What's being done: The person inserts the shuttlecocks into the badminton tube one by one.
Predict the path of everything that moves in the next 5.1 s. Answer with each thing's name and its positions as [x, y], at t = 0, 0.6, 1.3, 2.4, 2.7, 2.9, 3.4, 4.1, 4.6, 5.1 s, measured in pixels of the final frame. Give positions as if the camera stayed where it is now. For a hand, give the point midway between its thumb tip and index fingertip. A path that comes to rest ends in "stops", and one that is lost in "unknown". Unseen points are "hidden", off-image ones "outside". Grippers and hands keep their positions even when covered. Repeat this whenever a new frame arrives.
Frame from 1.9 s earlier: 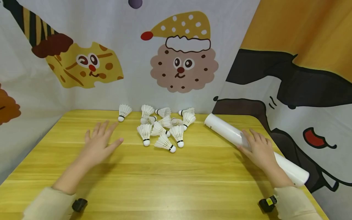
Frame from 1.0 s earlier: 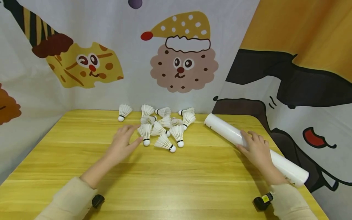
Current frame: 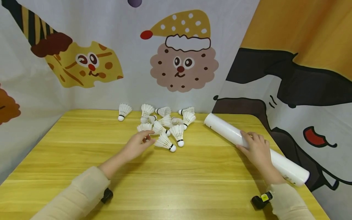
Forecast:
white badminton tube: [255, 149] [253, 148] [250, 146] [245, 144] [242, 144] [241, 144] [238, 145] [234, 145] [231, 147] [230, 149]
white feather shuttlecock: [164, 143] [164, 143] [164, 143] [164, 143] [161, 143] [159, 143] [156, 134] [155, 125] [160, 126] [171, 128]
left hand: [156, 137] [157, 138] [158, 141] [156, 146] [154, 144] [152, 143] [147, 137] [144, 128] [150, 129] [163, 133]
right hand: [241, 139] [240, 139] [238, 140] [236, 142] stops

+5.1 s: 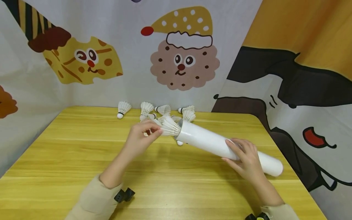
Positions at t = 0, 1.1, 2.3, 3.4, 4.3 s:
white feather shuttlecock: [171, 127] [177, 131] hidden hidden hidden
left hand: [163, 132] [177, 138] [178, 142] [152, 124] [142, 121]

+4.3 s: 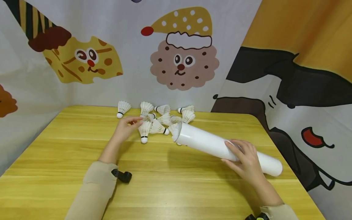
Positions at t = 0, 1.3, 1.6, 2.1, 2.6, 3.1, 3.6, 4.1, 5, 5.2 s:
white feather shuttlecock: [145, 131] [146, 133] [147, 132] [152, 130] [157, 126] [162, 122] [169, 124] [176, 129] [179, 133] [179, 134]
left hand: [142, 120] [141, 127] [141, 128] [144, 127] [148, 122] [152, 119] [160, 124] [170, 132] [178, 141] [177, 141]

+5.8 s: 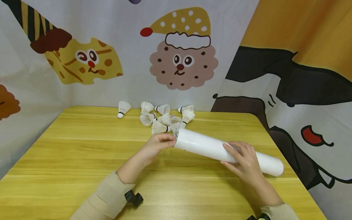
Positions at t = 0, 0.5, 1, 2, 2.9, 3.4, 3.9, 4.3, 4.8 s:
white feather shuttlecock: [159, 128] [159, 128] [159, 128] [160, 128] [160, 126] [164, 127] [171, 134] [175, 136] [176, 139]
left hand: [176, 142] [175, 138] [159, 124] [156, 129] [154, 127] [157, 126] [165, 133] [171, 136] [176, 142]

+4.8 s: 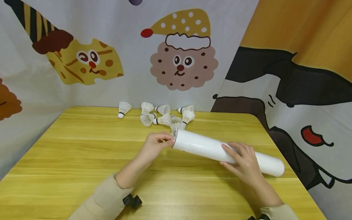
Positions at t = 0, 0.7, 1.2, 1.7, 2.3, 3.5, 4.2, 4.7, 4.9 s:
left hand: [176, 142] [176, 144] [177, 142] [169, 129] [173, 123] [172, 125] [171, 127] [170, 130] [170, 131]

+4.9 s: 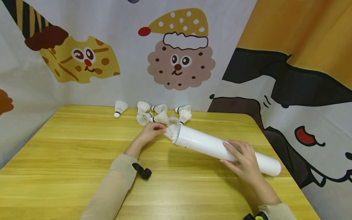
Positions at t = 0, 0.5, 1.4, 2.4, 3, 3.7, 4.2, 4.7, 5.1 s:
white feather shuttlecock: [171, 131] [168, 129] [167, 120] [175, 129] [177, 133] hidden hidden hidden hidden
left hand: [166, 130] [160, 125] [157, 122] [171, 135] [176, 141] [176, 144] [176, 145] [167, 132] [150, 118]

